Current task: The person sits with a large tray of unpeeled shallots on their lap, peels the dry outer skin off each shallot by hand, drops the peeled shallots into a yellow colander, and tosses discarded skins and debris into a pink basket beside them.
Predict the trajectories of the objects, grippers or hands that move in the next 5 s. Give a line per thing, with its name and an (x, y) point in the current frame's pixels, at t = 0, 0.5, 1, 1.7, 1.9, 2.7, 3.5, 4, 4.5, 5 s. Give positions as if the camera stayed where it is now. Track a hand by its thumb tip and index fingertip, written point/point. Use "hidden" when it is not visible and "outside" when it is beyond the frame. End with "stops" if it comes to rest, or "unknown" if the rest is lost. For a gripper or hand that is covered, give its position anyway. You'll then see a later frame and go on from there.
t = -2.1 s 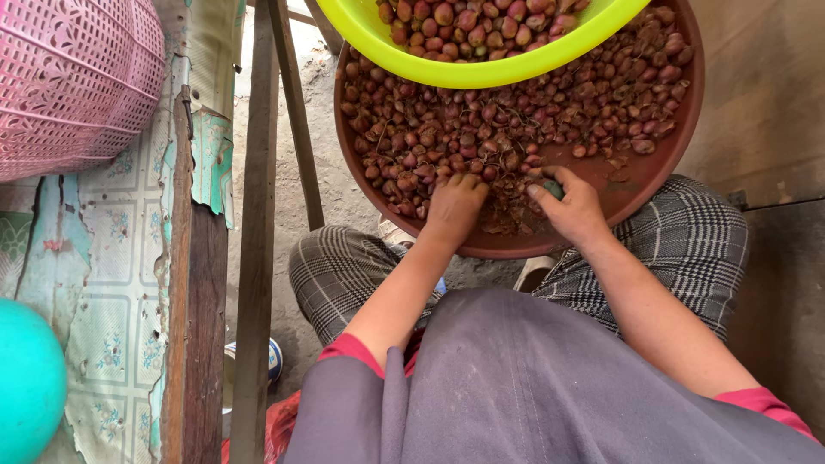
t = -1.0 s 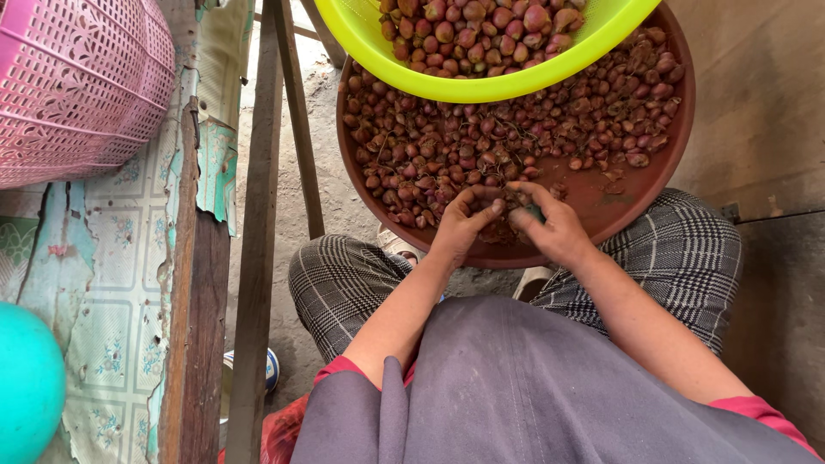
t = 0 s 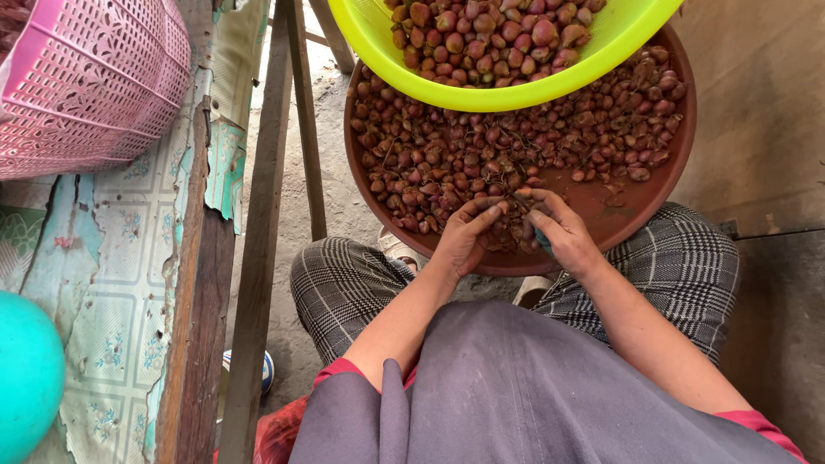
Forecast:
small knife with teal handle: (540, 236) (531, 239) (534, 236) (574, 187) (536, 206) (531, 182) (516, 192) (536, 194) (529, 199) (530, 202)
left hand: (493, 210)/(497, 198) (491, 208)/(488, 214) (490, 208)/(496, 206) (509, 150)/(502, 124) (500, 213)/(508, 199) (500, 198)/(500, 184) stops
right hand: (535, 213)/(522, 195) (523, 219)/(510, 209) (531, 214)/(517, 199) (561, 196)/(567, 177) (532, 215)/(534, 195) (524, 191)/(526, 176) (513, 197)/(513, 177) (517, 194)/(520, 174) (521, 199)/(517, 178) (522, 199)/(512, 181)

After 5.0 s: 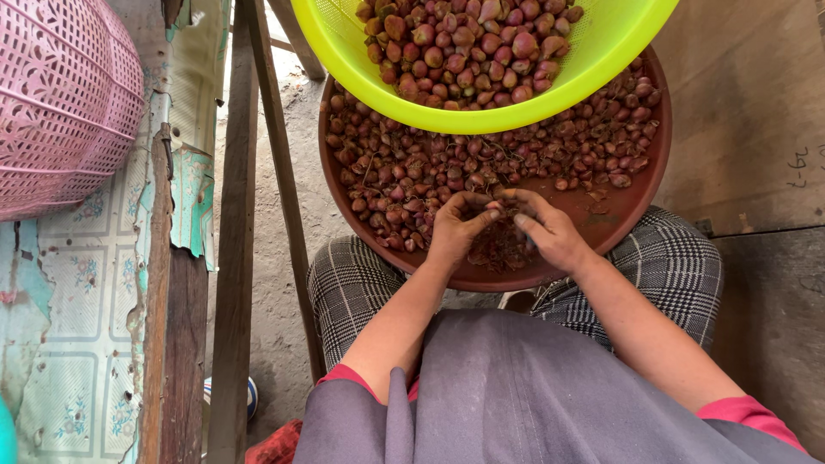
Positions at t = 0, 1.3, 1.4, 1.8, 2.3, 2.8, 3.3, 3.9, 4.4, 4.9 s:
small knife with teal handle: (526, 219) hidden hidden (537, 232) (539, 231) (532, 228) (549, 210) (568, 189) (522, 216) (526, 226)
right hand: (519, 217)/(506, 198) (517, 218)/(508, 201) (520, 216)/(509, 203) (529, 213)/(515, 206) (532, 216)/(520, 200) (526, 223)/(511, 201) (529, 215)/(513, 200) (548, 192)/(554, 177) (509, 221)/(505, 201) (522, 211)/(510, 193)

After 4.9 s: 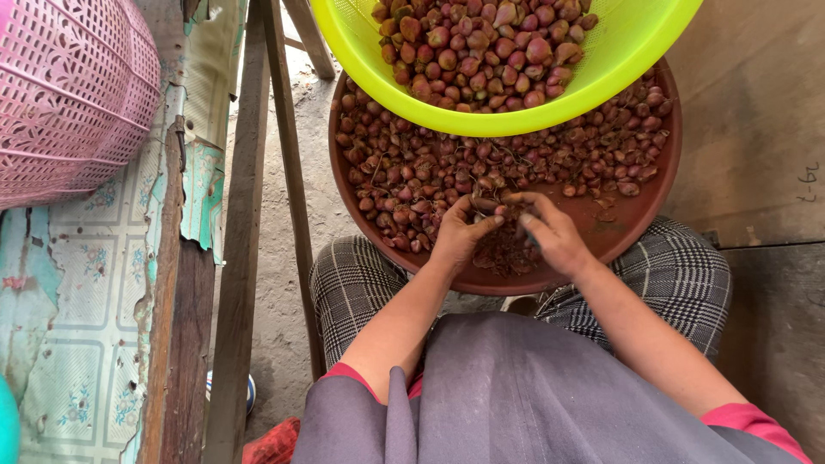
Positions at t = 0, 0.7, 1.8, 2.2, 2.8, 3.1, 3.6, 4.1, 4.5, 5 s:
small knife with teal handle: (528, 232) (524, 219) (528, 229) (544, 222) (523, 194) (526, 208) (518, 227) (524, 243) (530, 222) (560, 199)
small red shallot: (501, 211) (506, 219) (505, 224) (521, 230) hidden hidden hidden hidden hidden hidden
small red shallot: hidden hidden hidden hidden (492, 203) (497, 211) (497, 217) (508, 227) (501, 232) (493, 238)
left hand: (499, 218)/(493, 208) (509, 227)/(501, 219) (503, 230)/(494, 222) (514, 241)/(511, 234) (486, 209)/(490, 204) (488, 216)/(490, 209) (495, 220)/(488, 213) (502, 227)/(497, 223) (479, 207)/(499, 211) (461, 199)/(509, 219)
right hand: (526, 216)/(514, 198) (519, 219)/(514, 208) (519, 233)/(512, 213) (530, 220)/(530, 209) (504, 198)/(508, 179) (501, 214)/(505, 205) (511, 228)/(507, 209) (516, 220)/(511, 214) (508, 226)/(511, 217) (542, 205)/(549, 189)

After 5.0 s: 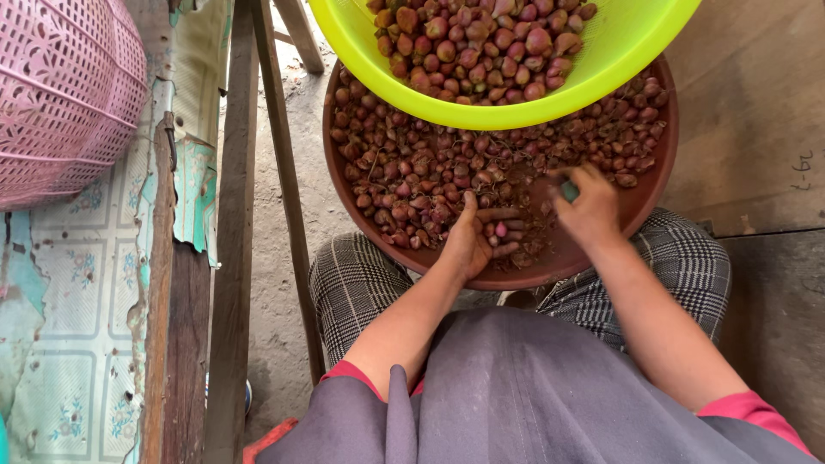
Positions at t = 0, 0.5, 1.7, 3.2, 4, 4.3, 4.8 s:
small knife with teal handle: (567, 189) (546, 198) (542, 203) (519, 227) (571, 209) (531, 217) (538, 210)
left hand: (467, 192)/(515, 211) (515, 216)/(514, 205) (510, 215)/(512, 209) (497, 210)/(494, 207) (577, 102)/(532, 49) (492, 204)/(492, 192) (485, 234)/(495, 227)
right hand: (549, 196)/(556, 180) (525, 204)/(527, 199) (522, 205)/(523, 205) (520, 217)/(511, 203) (547, 213)/(556, 192) (531, 231)/(534, 210) (534, 220)/(536, 197)

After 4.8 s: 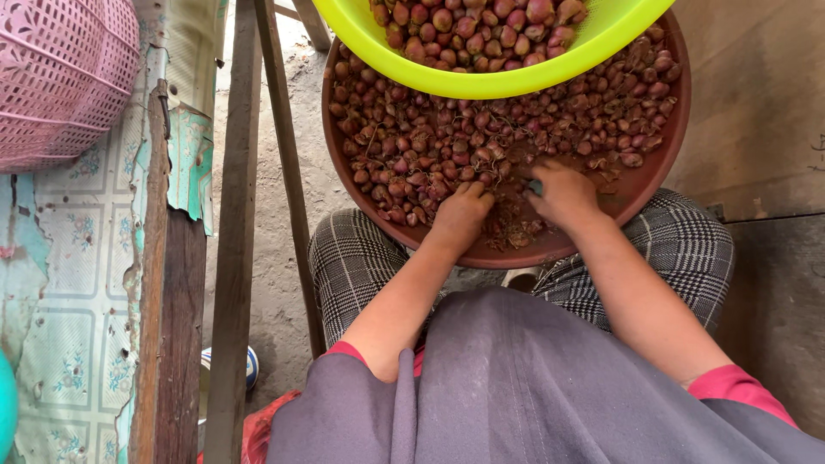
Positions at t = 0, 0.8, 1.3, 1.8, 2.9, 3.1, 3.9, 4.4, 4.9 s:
small knife with teal handle: (532, 186) hidden hidden (526, 211) (527, 198) (530, 194) (533, 193) (607, 155) (539, 159)
left hand: (478, 210)/(488, 202) (490, 193)/(487, 190) (492, 194)/(490, 191) (499, 195)/(496, 192) (499, 198)/(501, 192) (492, 187)/(494, 180) (490, 183)/(496, 180) (481, 181)/(481, 182) (486, 183)/(487, 175)
right hand: (528, 196)/(532, 173) (509, 195)/(505, 176) (508, 195)/(507, 184) (522, 185)/(513, 188) (510, 198)/(513, 175) (518, 200)/(520, 177) (508, 200)/(517, 159) (579, 151)/(590, 142) (519, 166)/(524, 159)

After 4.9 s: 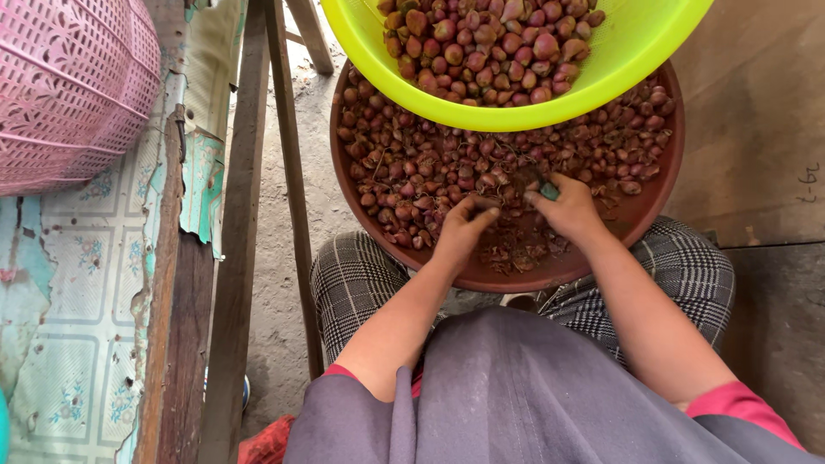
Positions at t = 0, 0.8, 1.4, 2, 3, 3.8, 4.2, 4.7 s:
small knife with teal handle: (547, 189) (517, 205) (538, 214) (531, 230) (536, 230) (541, 218) (540, 244) (542, 239)
left hand: (496, 211)/(496, 204) (455, 195)/(460, 189) (496, 211)/(500, 201) (493, 208)/(499, 199) (503, 220)/(501, 199) (507, 230)/(504, 209) (503, 225)/(499, 203) (502, 221)/(504, 199)
right hand: (527, 195)/(532, 189) (509, 213)/(519, 192) (517, 212)/(516, 212) (521, 226)/(517, 197) (526, 225)/(518, 201) (522, 220)/(519, 210) (534, 221)/(519, 205) (535, 215)/(520, 202)

